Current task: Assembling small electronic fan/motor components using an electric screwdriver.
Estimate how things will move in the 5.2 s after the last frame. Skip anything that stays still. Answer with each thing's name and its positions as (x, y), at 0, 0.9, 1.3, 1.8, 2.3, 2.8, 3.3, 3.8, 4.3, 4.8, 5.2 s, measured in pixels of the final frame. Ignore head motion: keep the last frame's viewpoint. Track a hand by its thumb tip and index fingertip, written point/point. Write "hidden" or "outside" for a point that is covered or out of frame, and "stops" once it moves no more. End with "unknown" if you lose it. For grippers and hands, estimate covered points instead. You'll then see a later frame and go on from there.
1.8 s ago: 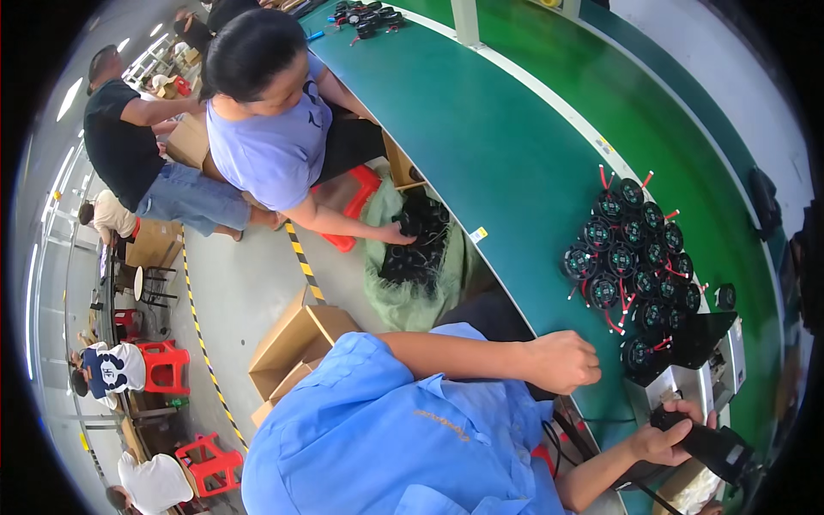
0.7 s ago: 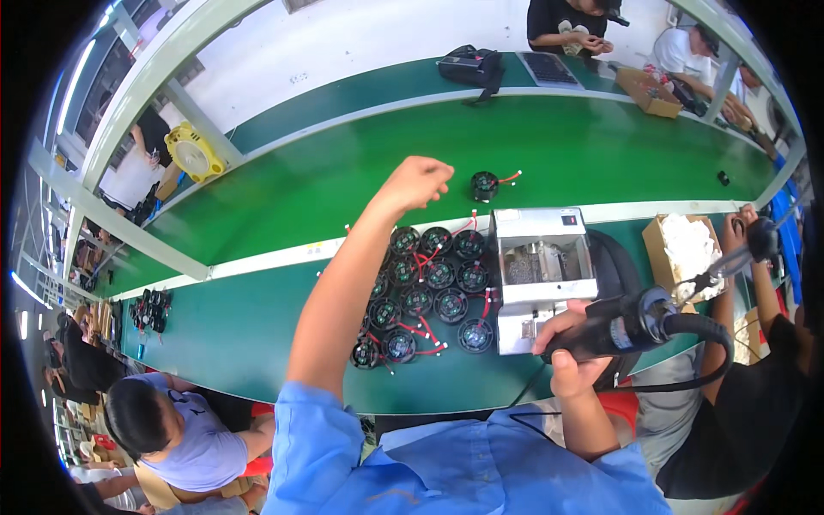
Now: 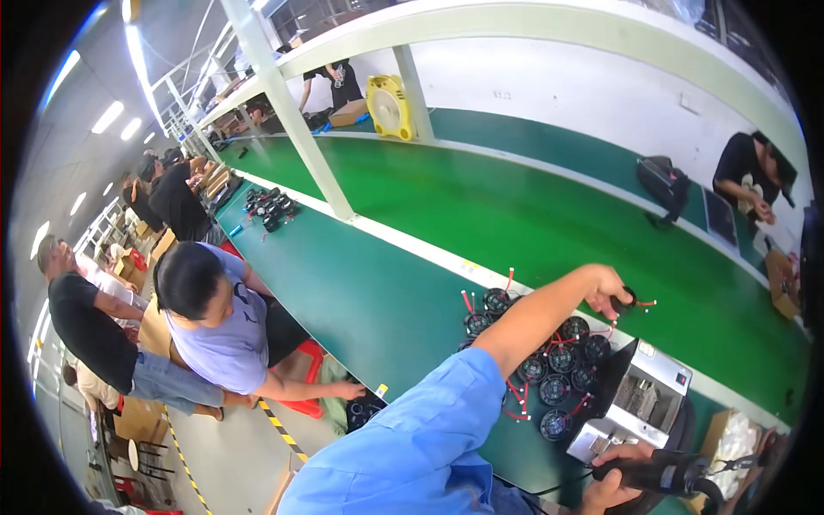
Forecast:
black electric screwdriver: (654, 474) (657, 474) (641, 499) (646, 506) (704, 496) (684, 452) (617, 505) (609, 501) (600, 497) (592, 498) (603, 487)
round black motor with red wires: (623, 300) (513, 452) (516, 453) (511, 461) (515, 452) (513, 450) (522, 454) (525, 454) (526, 457) (527, 460) (520, 462)
left hand: (630, 302)/(625, 303) (515, 461)/(529, 454) (518, 454)/(532, 446) (517, 463)/(531, 455) (520, 456)/(529, 444) (517, 453)/(528, 440) (524, 456)/(535, 443) (524, 455)/(534, 441) unknown
right hand: (613, 477)/(646, 440) (647, 504)/(681, 428) outside/(668, 451) outside/(667, 457) outside/(732, 434) (664, 485)/(688, 407) outside/(637, 440) unknown

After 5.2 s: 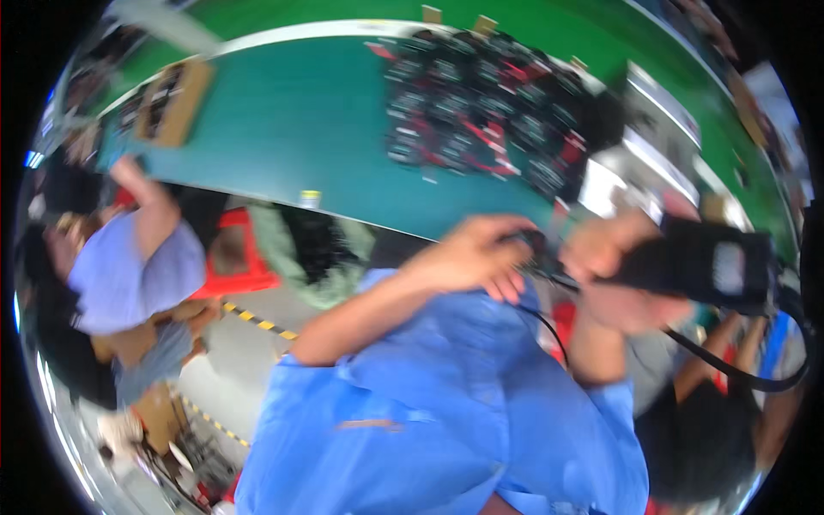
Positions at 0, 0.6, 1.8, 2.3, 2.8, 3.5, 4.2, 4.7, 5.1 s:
black electric screwdriver: (676, 264) (701, 278) (702, 279) (711, 299) (763, 279) (704, 311) (699, 295) (698, 291) (689, 281)
round black motor with red wires: (525, 248) (524, 231) (524, 238) (499, 223) (520, 254) (541, 254) stops
left hand: (532, 250)/(541, 239) (521, 236)/(524, 228) (529, 248)/(541, 233) (508, 224)/(512, 212) (531, 252)/(536, 241) (546, 253)/(551, 241) stops
right hand: (696, 337)/(675, 189) (726, 322)/(700, 231) (719, 306)/(696, 226) (720, 367)/(729, 233) (755, 365)/(782, 221) (706, 385)/(739, 230) (692, 375)/(723, 216) (686, 367)/(713, 211) (674, 353)/(688, 203)

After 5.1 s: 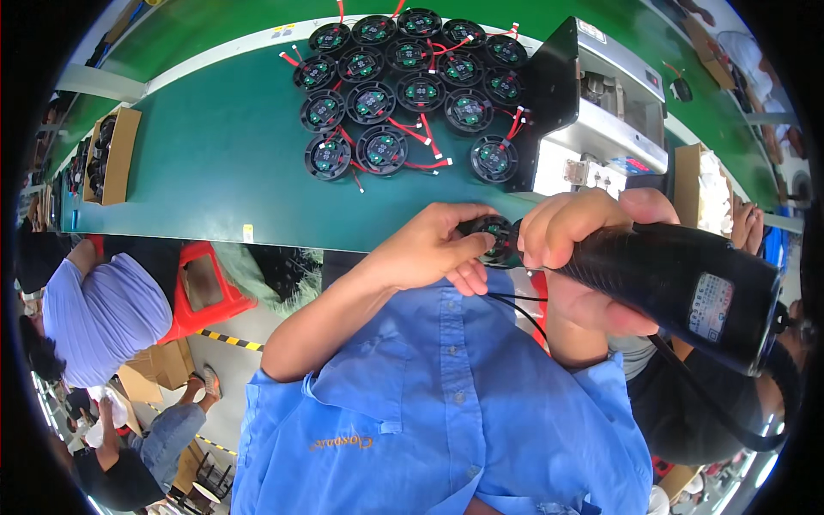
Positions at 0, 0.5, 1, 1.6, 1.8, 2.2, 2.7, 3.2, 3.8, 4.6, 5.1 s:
black electric screwdriver: (663, 279) (707, 284) (698, 260) (694, 262) (696, 265) (694, 259) (693, 241) (701, 232) (693, 224) (679, 233) (681, 263)
round black motor with red wires: (492, 241) (460, 282) (430, 216) (441, 208) (443, 200) (448, 157) (444, 145) (449, 150) stops
left hand: (493, 237)/(501, 222) (459, 285)/(480, 259) (426, 218)/(427, 194) (439, 204)/(431, 171) (438, 209)/(416, 168) (422, 189)/(443, 169) (408, 168)/(428, 141) (379, 263)/(395, 261) (450, 235)/(471, 219) (430, 94)/(452, 94) (614, 23)/(588, 27)
right hand: (651, 364)/(653, 175) (734, 363)/(740, 185) (711, 333)/(697, 164) (702, 324)/(675, 167) (707, 323)/(674, 170) (701, 314)/(671, 164) (702, 300)/(666, 155) (695, 285)/(671, 159) (702, 274)/(675, 152) (676, 278)/(649, 164) (676, 305)/(668, 208)

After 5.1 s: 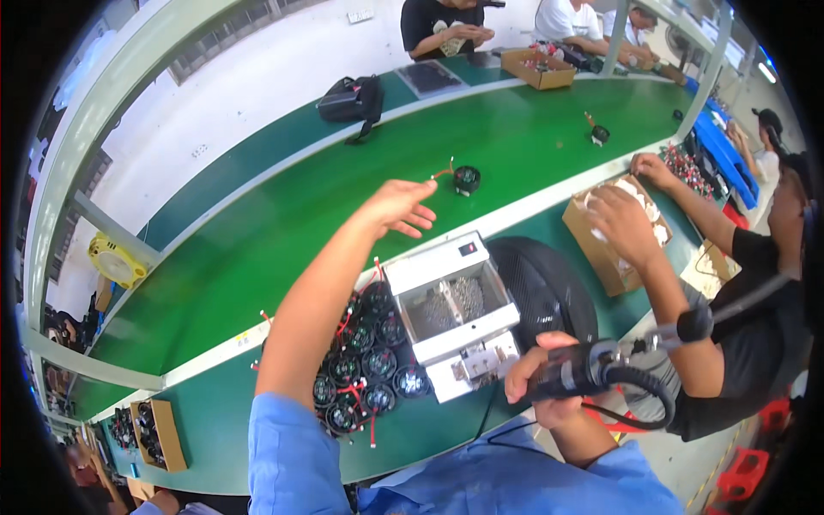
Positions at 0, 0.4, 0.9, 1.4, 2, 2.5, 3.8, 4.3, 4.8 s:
black electric screwdriver: (569, 372) (580, 388) (585, 363) (578, 364) (559, 378) (538, 449) (561, 390) (524, 338) (536, 415)
round black motor with red wires: (466, 179) (458, 178) (384, 194) (445, 462) (441, 436) (446, 424) (450, 428) (450, 427) (457, 424)
left hand: (435, 183)/(428, 194) (460, 171)/(459, 184) (386, 177)/(388, 186) (441, 448)/(443, 429) (442, 420)/(449, 406) (448, 412)/(454, 397) (451, 420)/(455, 408) (453, 421)/(453, 406) (455, 417)/(461, 404)
right hand: (576, 411)/(539, 336) (570, 427)/(552, 352) (601, 375)/(558, 321) (590, 427)/(538, 296) (577, 420)/(515, 311) (555, 491)/(486, 380) (598, 426)/(514, 334) (539, 405)/(486, 287) (553, 463)/(487, 351)

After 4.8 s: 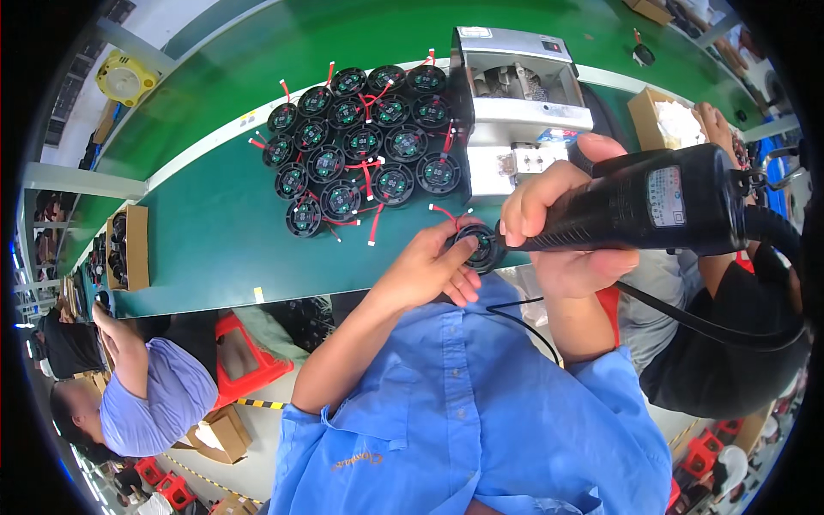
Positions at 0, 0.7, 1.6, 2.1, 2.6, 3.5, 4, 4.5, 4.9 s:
black electric screwdriver: (628, 206) (628, 213) (628, 214) (616, 213) (596, 231) (620, 202) (626, 163) (611, 137) (610, 145)
round black motor with red wires: (476, 247) hidden (478, 246) (478, 249) (473, 247) (253, 133) stops
right hand: (647, 275)/(573, 121) (648, 278)/(576, 122) (649, 286)/(578, 122) (633, 280)/(560, 129) (609, 301)/(549, 154) (660, 253)/(590, 128) (587, 188)/(613, 103) (562, 160)/(576, 98) (555, 167)/(574, 107)

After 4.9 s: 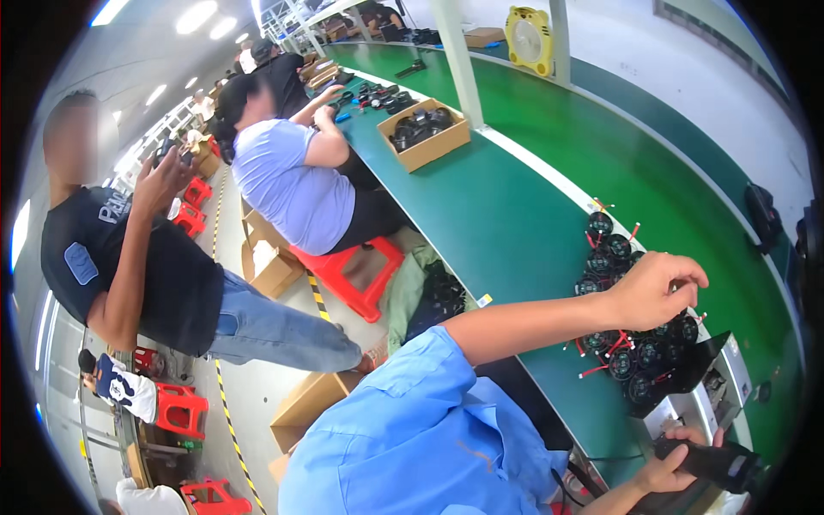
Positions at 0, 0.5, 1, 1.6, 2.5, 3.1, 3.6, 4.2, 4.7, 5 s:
black electric screwdriver: (711, 462) (701, 475) (684, 499) (688, 494) (715, 459) (719, 501) (742, 447) (691, 487) stops
round black motor with red wires: (762, 391) (762, 391) (762, 391) (756, 381) (588, 429) (609, 425) (614, 426) stops
left hand: (691, 290)/(703, 284) (715, 283)/(714, 285) (756, 358)/(747, 352) (751, 395)/(745, 389) (583, 429)/(598, 420) (599, 423)/(601, 422) (605, 422)/(610, 417) (611, 425)/(611, 426) stops
right hand: (687, 446)/(721, 429) (672, 449)/(712, 436) (655, 467)/(697, 444) (672, 453)/(668, 444) (689, 451)/(729, 438) outside/(745, 459) (730, 471)/(754, 412) outside/(718, 433) stops

